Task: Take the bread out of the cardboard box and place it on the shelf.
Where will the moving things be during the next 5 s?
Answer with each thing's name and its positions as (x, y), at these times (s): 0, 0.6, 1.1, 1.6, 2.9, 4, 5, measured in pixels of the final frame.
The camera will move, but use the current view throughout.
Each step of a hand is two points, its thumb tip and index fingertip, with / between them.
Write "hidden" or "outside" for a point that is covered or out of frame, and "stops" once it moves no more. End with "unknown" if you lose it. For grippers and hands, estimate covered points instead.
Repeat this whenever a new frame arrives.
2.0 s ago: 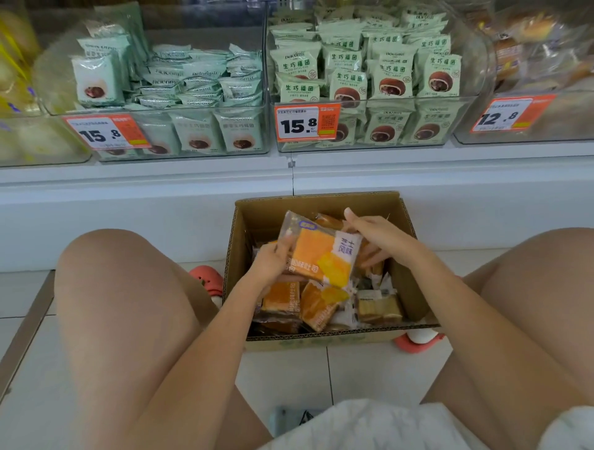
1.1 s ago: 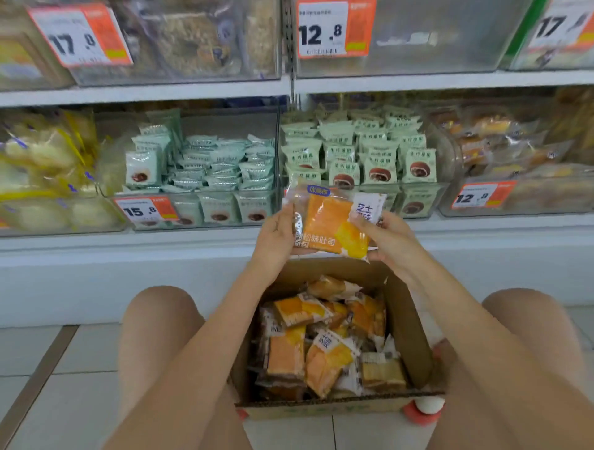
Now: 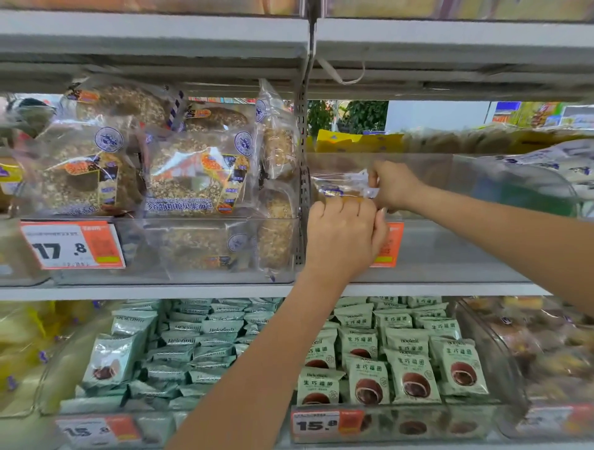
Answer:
orange wrapped toast pack: (343, 188) (359, 205) hidden hidden hidden hidden hidden
orange wrapped toast pack: outside outside outside outside outside (382, 189) (356, 197)
left hand: (371, 200)/(354, 216) (358, 375)/(374, 346) outside outside outside (358, 195)/(341, 218) (366, 199)/(342, 223)
right hand: (370, 205)/(372, 185) (455, 312)/(443, 301) outside outside outside (384, 178)/(391, 172) (383, 182)/(410, 162)

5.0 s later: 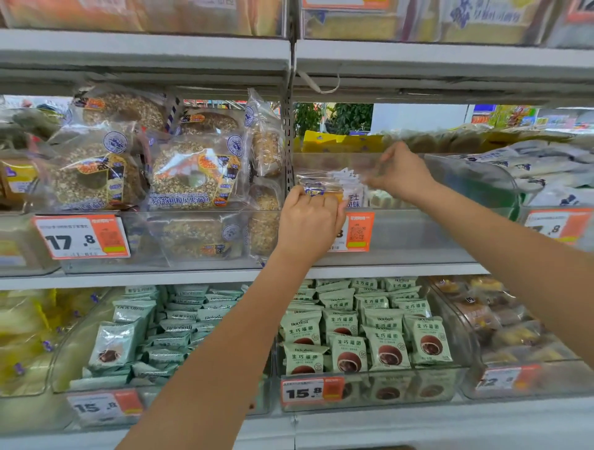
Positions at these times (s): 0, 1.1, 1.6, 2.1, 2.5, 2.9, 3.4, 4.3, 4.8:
left hand: (342, 192)/(323, 214) outside outside outside outside outside outside outside outside
right hand: (359, 178)/(382, 161) outside outside outside outside outside outside outside outside

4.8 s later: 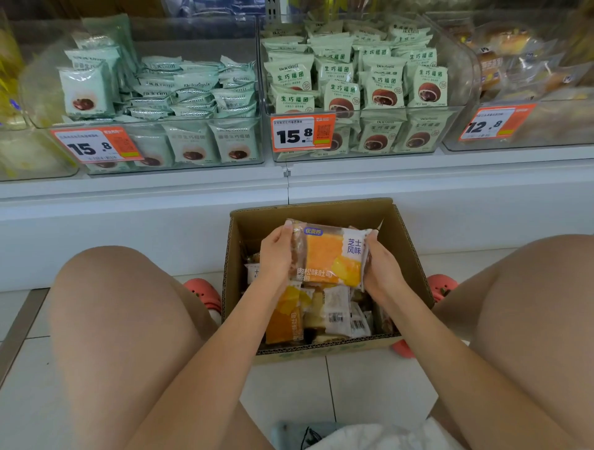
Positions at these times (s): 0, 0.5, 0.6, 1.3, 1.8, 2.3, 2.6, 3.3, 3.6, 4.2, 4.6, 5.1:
orange wrapped toast pack: (329, 255) outside outside outside outside hidden hidden hidden hidden hidden hidden hidden
orange wrapped toast pack: (327, 309) (327, 309) (327, 309) (327, 309) (327, 309) (327, 309) (328, 308) (316, 256) (296, 255) (329, 177) outside outside
left hand: (288, 223)/(303, 236) outside outside outside outside (285, 269)/(297, 247) (279, 291)/(288, 270) (276, 232)/(309, 252) (289, 234)/(304, 239) (275, 135)/(302, 144) outside outside
right hand: (367, 234)/(350, 235) outside outside outside outside (331, 277)/(329, 259) (337, 302)/(353, 273) (303, 275)/(301, 273) (306, 256)/(307, 240) (343, 182)/(339, 168) outside outside

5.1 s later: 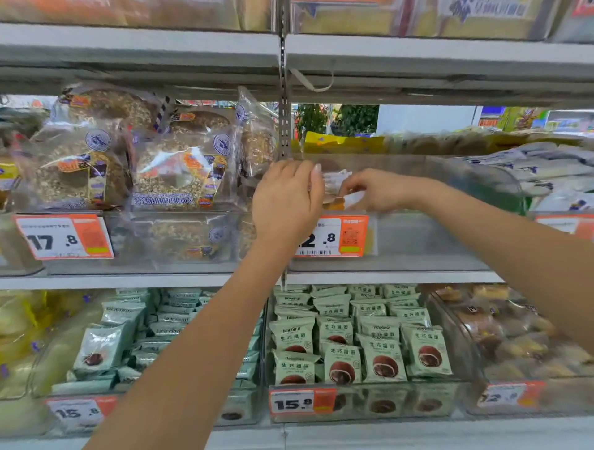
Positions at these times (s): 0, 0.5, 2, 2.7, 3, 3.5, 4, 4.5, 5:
orange wrapped toast pack: (334, 198) (345, 204) hidden hidden hidden hidden hidden hidden hidden
orange wrapped toast pack: hidden hidden outside outside outside outside (366, 389) (355, 187) (345, 213)
left hand: (312, 166)/(308, 177) (316, 207)/(317, 196) outside outside outside outside (324, 404)/(320, 361) (334, 188)/(324, 157) (324, 206)/(335, 199)
right hand: (340, 213)/(340, 203) (381, 168)/(389, 171) outside outside outside outside (391, 362)/(389, 342) (362, 179)/(361, 164) (371, 213)/(368, 197)

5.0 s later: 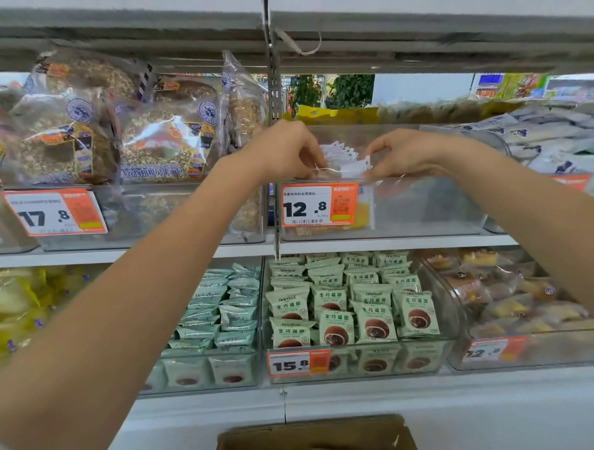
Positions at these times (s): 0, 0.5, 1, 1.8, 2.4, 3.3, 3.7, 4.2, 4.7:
orange wrapped toast pack: hidden hidden hidden outside outside (407, 436) (438, 57) (375, 150) (366, 154)
left hand: (315, 175)/(326, 167) (305, 170)/(316, 159) (294, 190)/(305, 189) outside outside (363, 296)/(359, 292) (356, 152)/(337, 138) (333, 162)/(318, 188) (333, 162)/(320, 189)
right hand: (362, 181)/(359, 166) (372, 156)/(379, 165) (389, 123)/(380, 156) outside outside (373, 320)/(369, 287) (426, 101)/(427, 67) (374, 165)/(373, 149) (362, 155)/(368, 142)

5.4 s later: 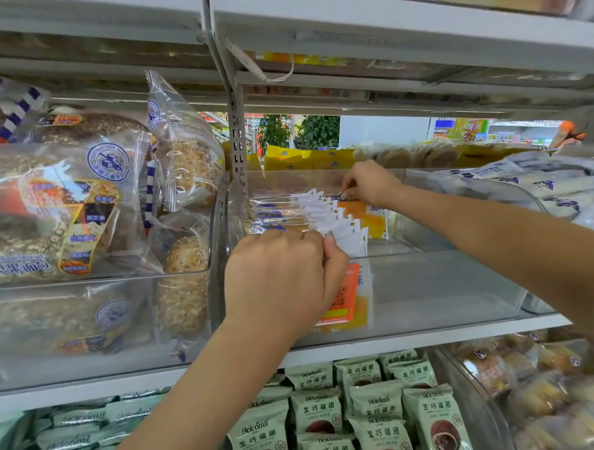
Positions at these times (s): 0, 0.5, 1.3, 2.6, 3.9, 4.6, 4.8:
orange wrapped toast pack: hidden hidden outside outside outside (378, 212) (371, 224)
left hand: (318, 230)/(299, 268) (321, 232)/(299, 268) outside outside (337, 391)/(320, 352) (364, 248)/(338, 222) (364, 250)/(341, 222)
right hand: (342, 194)/(345, 194) (349, 181)/(346, 180) outside outside outside (369, 215)/(378, 201) (345, 215)/(356, 198)

